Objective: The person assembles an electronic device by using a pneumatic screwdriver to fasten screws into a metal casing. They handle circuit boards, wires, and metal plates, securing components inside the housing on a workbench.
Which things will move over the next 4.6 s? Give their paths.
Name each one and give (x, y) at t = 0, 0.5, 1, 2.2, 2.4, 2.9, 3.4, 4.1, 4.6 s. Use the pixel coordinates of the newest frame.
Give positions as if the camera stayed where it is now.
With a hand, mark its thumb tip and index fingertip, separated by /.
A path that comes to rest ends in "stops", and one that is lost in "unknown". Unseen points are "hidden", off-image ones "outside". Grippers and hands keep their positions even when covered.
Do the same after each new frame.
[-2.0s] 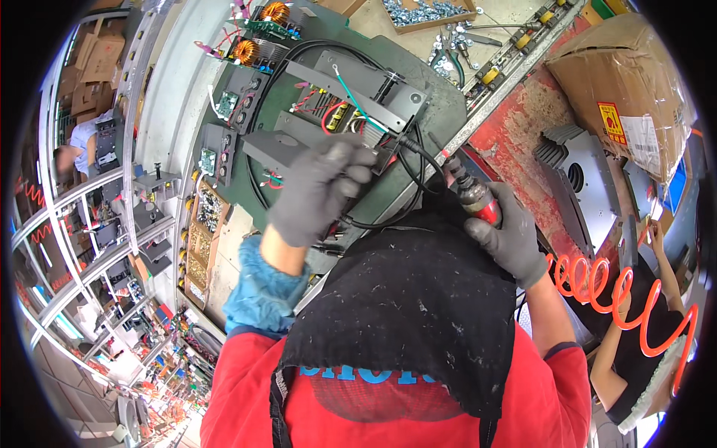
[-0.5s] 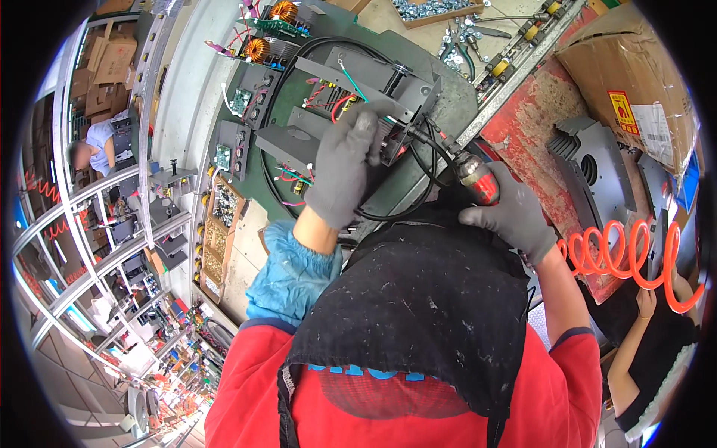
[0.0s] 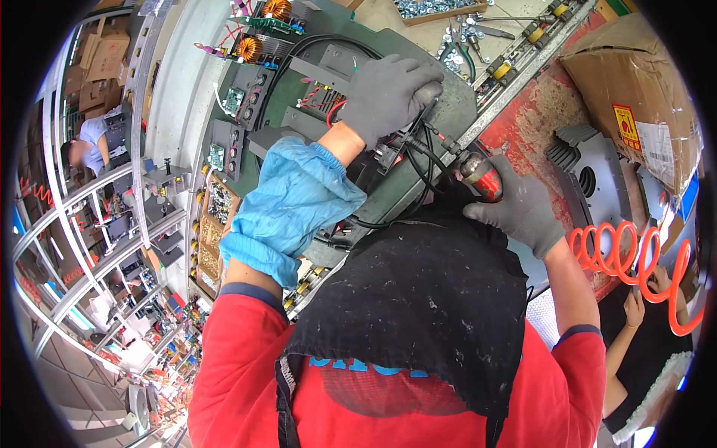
red and silver pneumatic screwdriver: (479, 177) (491, 163) (488, 160) hidden hidden hidden hidden (501, 110) (481, 115)
gray metal casing with power cord: (350, 99) (349, 92) (345, 94) (385, 79) (373, 92) (365, 78) (342, 103) (286, 157) (286, 157)
gray metal casing with power cord: (267, 142) (267, 142) (267, 142) (301, 185) (286, 202) (266, 238) (248, 221) (211, 260) (211, 260)
left hand: (439, 90)/(435, 77) (452, 78)/(442, 68) (443, 75)/(436, 69) (285, 143)/(274, 151) (267, 181)/(264, 186) (261, 193)/(265, 185) (237, 201)/(241, 205) (219, 209)/(221, 189) (280, 152)/(292, 150)
right hand: (470, 212)/(489, 167) (488, 184)/(504, 155) (485, 180)/(501, 149) (452, 92)/(444, 72) (438, 117)/(436, 97) (408, 123)/(390, 117) (369, 162)/(364, 151) (483, 117)/(503, 99) (469, 132)/(484, 121)

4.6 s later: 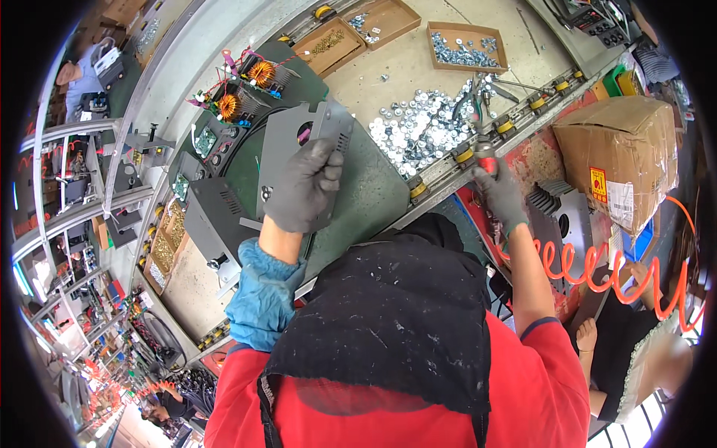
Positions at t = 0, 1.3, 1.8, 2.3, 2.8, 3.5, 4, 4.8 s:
red and silver pneumatic screwdriver: (486, 159) (391, 212) (414, 194) (402, 157) (396, 149) (392, 143) (407, 145) (358, 228)
gray metal casing with power cord: (298, 146) (298, 146) (298, 146) (310, 171) (312, 173) (313, 171) (312, 171) (296, 167)
left hand: (321, 142)/(330, 144) (319, 158)/(334, 143) (325, 145)/(339, 140) (329, 147)/(325, 148) (324, 157)/(330, 154) (322, 160)/(328, 157) (315, 146)/(321, 141) (271, 181)/(287, 180)
right hand: (476, 171)/(485, 165) (395, 230)/(397, 221) (420, 205)/(413, 198) (403, 186)/(411, 157) (400, 177)/(405, 145) (402, 160)/(402, 133) (408, 165)/(418, 130) (354, 251)/(365, 209)

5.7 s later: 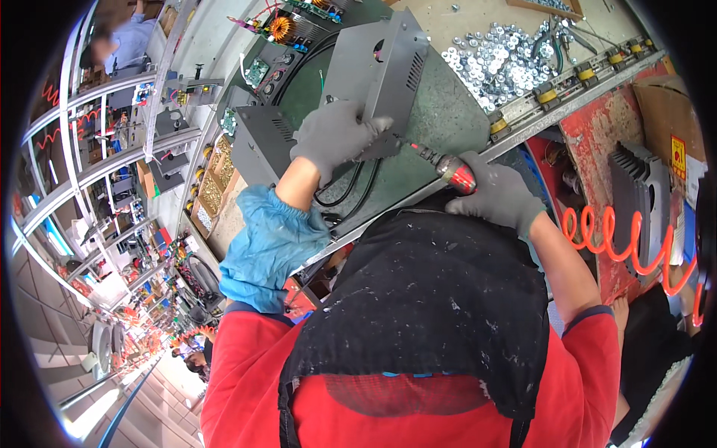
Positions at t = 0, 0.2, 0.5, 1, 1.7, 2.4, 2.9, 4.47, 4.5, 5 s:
red and silver pneumatic screwdriver: (455, 172) (446, 177) (447, 173) (444, 166) (466, 184) (512, 202) (548, 217) (525, 210) (525, 208) (500, 186)
gray metal casing with power cord: (375, 85) (377, 83) (376, 85) (374, 85) (381, 80) (403, 82) (439, 82) (414, 57) stops
left hand: (381, 121)/(362, 125) (384, 123)/(360, 128) (392, 128)/(371, 143) (388, 123)/(370, 141) (383, 113)/(375, 119) (371, 103)/(370, 100) (421, 86)/(408, 84) (424, 87)/(429, 99) (429, 91)/(433, 104) (424, 121)/(428, 131)
right hand: (452, 208)/(464, 164) (445, 210)/(456, 169) (449, 206)/(458, 165) (453, 183)/(458, 156) (459, 204)/(478, 172) (497, 217)/(525, 199) (532, 228)/(558, 213) (513, 224)/(536, 193) (514, 224)/(537, 192) (496, 211)/(511, 170)

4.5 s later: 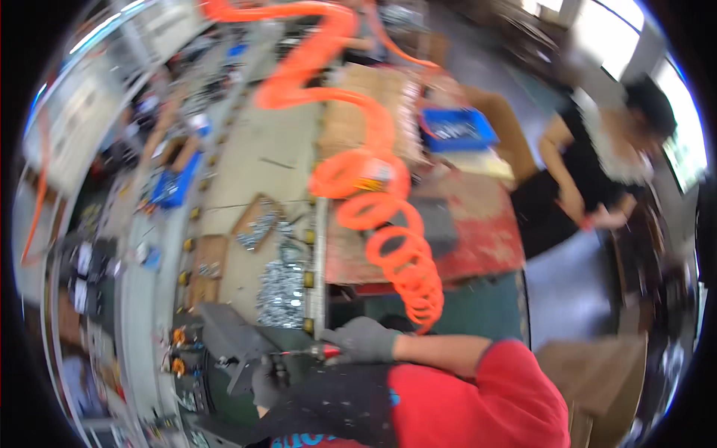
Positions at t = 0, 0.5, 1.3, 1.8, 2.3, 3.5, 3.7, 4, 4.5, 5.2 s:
red and silver pneumatic screwdriver: (326, 352) (304, 361) (270, 389) (276, 401) (280, 398) (262, 374) (262, 375) (262, 375) (256, 400) (269, 431)
gray metal casing with power cord: (232, 445) (232, 445) (232, 445) (254, 439) (265, 436) (258, 423) (258, 424) (258, 425) (252, 427) (252, 427)
left hand: (256, 355)/(263, 358) (259, 372)/(270, 373) (236, 430)/(235, 431) (246, 422)/(247, 423) (275, 428)/(273, 428) (268, 413)/(268, 412) (268, 414)/(267, 412) (268, 415)/(267, 413) (242, 425)/(234, 414) (239, 431)/(240, 420)
right hand: (329, 364)/(324, 339) (320, 370)/(309, 346) (299, 381)/(288, 358) (308, 403)/(288, 376) (302, 405)/(292, 384) (290, 370)/(274, 359) (288, 370)/(272, 360) (288, 370)/(268, 359) (284, 401)/(270, 376) (294, 434)/(280, 411)

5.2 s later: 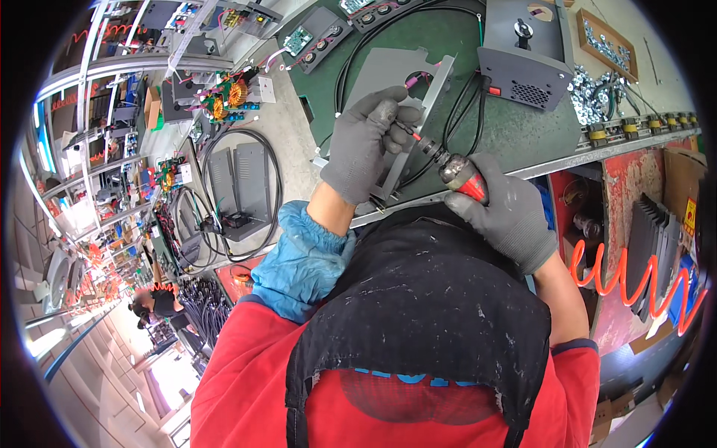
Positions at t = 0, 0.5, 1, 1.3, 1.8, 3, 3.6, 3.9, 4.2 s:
red and silver pneumatic screwdriver: (464, 178) (489, 203) (453, 211) (453, 207) (451, 204) hidden (648, 155) stops
gray metal casing with power cord: (528, 54) (528, 54) (528, 54) (528, 54) (528, 54) (528, 54) (528, 54) (588, 50) (613, 65)
gray metal casing with power cord: (398, 112) (398, 112) (391, 114) (388, 116) (392, 117) (433, 92) (473, 89) (457, 95) (425, 70)
left hand: (389, 101)/(403, 93) (389, 118)/(392, 116) (409, 160)/(382, 163) (409, 157)/(388, 163) (412, 158)/(391, 165) (468, 134)/(449, 128) (409, 83)/(389, 65) (530, 94)/(510, 73) (479, 63)/(464, 64)
right hand: (451, 202)/(475, 163) (471, 234)/(489, 186) (455, 238)/(462, 202) (452, 229)/(462, 199) (451, 219)/(460, 196) (631, 181)/(626, 164) (628, 54)/(625, 34) (551, 21)/(535, 18) (596, 38)/(580, 31)

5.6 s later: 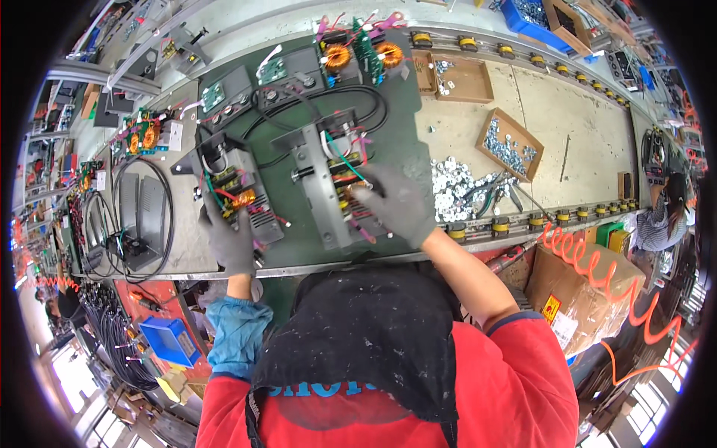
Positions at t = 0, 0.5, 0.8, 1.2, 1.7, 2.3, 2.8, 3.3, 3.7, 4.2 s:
gray front panel with circuit board and sockets: (288, 78) (288, 78) (288, 78) (288, 78) (288, 78) (274, 75) (175, 27) (412, 220) (391, 271) (380, 293)
left hand: (243, 209)/(205, 192) (235, 216)/(196, 199) (235, 221)/(194, 202) (234, 219)/(196, 197) (240, 213)/(200, 193) (247, 215)/(209, 195) (221, 172)/(206, 153) (357, 224)/(358, 167) (344, 268)/(358, 226) (336, 287)/(359, 276)
right hand: (361, 188)/(368, 169) (459, 89)/(460, 85) (499, 152)/(501, 145) (515, 140)/(515, 136) (402, 70)/(386, 73) (271, 66)/(280, 62) outside (425, 120)/(412, 122) (385, 198)/(373, 205) (352, 241)/(348, 246)

